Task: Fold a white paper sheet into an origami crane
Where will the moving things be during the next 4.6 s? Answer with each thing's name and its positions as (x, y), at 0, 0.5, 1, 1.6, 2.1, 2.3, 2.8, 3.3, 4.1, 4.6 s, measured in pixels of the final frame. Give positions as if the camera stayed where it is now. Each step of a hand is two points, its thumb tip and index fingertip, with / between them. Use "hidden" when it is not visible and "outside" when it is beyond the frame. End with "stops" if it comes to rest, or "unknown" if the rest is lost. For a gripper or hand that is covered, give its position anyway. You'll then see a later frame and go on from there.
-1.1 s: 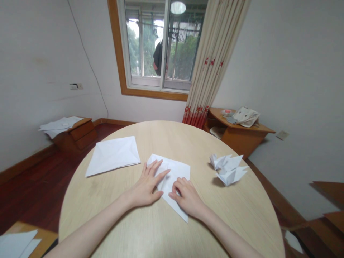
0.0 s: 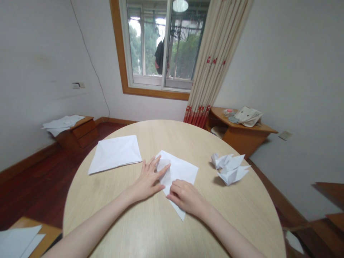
right hand: (168, 196)/(172, 198) (171, 199)/(177, 200) (176, 206)/(180, 207) (183, 218)/(184, 216) (184, 220)/(186, 217) (178, 212)/(184, 211) (177, 187)/(175, 187) (174, 190)/(168, 177) (174, 187)/(169, 178) (177, 190)/(171, 181)

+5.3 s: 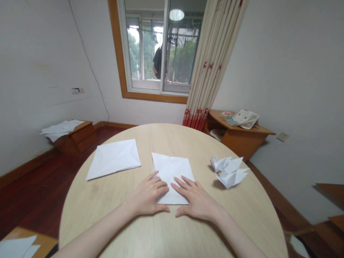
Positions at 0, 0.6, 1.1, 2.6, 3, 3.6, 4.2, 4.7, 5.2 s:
white paper sheet with creases: (171, 180) (173, 177) (174, 173) (171, 179) (171, 179) (165, 181) (165, 181) (162, 179) (161, 178)
left hand: (172, 211)/(170, 192) (167, 201)/(163, 195) (165, 190)/(161, 193) (165, 196)/(167, 195) (166, 198)/(171, 196) (170, 204)/(169, 200) (170, 206)/(172, 193) (168, 202)/(170, 191) (167, 199)/(169, 191)
right hand: (174, 217)/(170, 184) (179, 208)/(173, 187) (187, 193)/(177, 192) (180, 181)/(184, 163) (177, 187)/(184, 165) (178, 183)/(185, 164) (178, 183)/(183, 165) (179, 184)/(178, 169) (178, 185)/(180, 189)

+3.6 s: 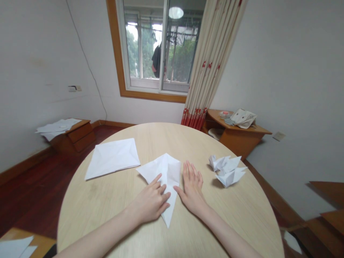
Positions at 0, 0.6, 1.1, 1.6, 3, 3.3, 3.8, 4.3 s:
left hand: (170, 203)/(169, 199) (170, 204)/(172, 192) (168, 201)/(169, 190) (167, 198)/(169, 190) (164, 196)/(169, 190) unknown
right hand: (177, 182)/(185, 163) (177, 182)/(183, 164) (178, 183)/(178, 168) (177, 184)/(179, 188) (172, 208)/(174, 211) (171, 214)/(174, 217) (170, 223)/(172, 226) (174, 199)/(178, 204)

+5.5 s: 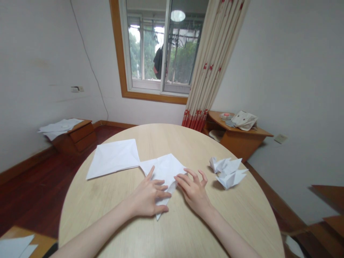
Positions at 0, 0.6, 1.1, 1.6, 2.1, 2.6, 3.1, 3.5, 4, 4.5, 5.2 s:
white paper sheet with creases: (166, 177) (165, 175) (168, 173) (168, 173) (168, 176) (169, 176) (169, 176) (169, 176) (170, 176) (173, 177) (174, 178)
left hand: (170, 211)/(173, 199) (162, 204)/(176, 187) (161, 184)/(169, 175) (162, 179)/(154, 160) (162, 180)/(152, 159) (160, 184)/(156, 161) (160, 185)/(158, 162) (159, 186)/(159, 162) (160, 185)/(159, 160) (163, 185)/(158, 159) (163, 185)/(159, 159)
right hand: (179, 182)/(174, 178) (183, 180)/(180, 184) (182, 180)/(179, 184) (177, 184)/(175, 186) (174, 190)/(170, 191) (173, 193)/(166, 190) (172, 197)/(165, 189) (172, 197)/(165, 190) (172, 195)/(167, 191) (166, 191)/(169, 193) (166, 194)/(169, 198)

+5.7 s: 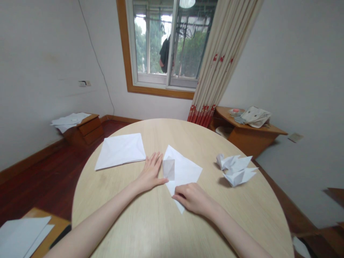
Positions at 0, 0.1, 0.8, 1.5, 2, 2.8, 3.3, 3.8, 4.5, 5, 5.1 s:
right hand: (174, 196)/(179, 201) (174, 196)/(179, 201) (178, 204)/(182, 209) (179, 190)/(182, 199) (172, 190)/(179, 193) (173, 190)/(178, 191) (169, 195)/(176, 194) (173, 198)/(178, 197) (175, 210)/(182, 203) (177, 211)/(181, 200) (177, 201)/(181, 197)

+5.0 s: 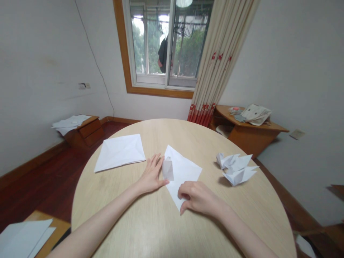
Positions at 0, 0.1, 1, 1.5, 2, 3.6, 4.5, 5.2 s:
white paper sheet with creases: (179, 174) (179, 174) (177, 173) (175, 173) (175, 173) (177, 172) (174, 168) (173, 173)
left hand: (169, 182)/(166, 157) (169, 181)/(166, 157) (165, 177)/(170, 161) (172, 190)/(168, 190) (176, 204)/(169, 188) (165, 190)/(163, 188) (166, 192)/(169, 187) (173, 202)/(176, 189)
right hand: (177, 212)/(181, 201) (177, 201)/(181, 198) (180, 183)/(175, 175) (184, 185)/(178, 177) (183, 193)/(178, 179) unknown

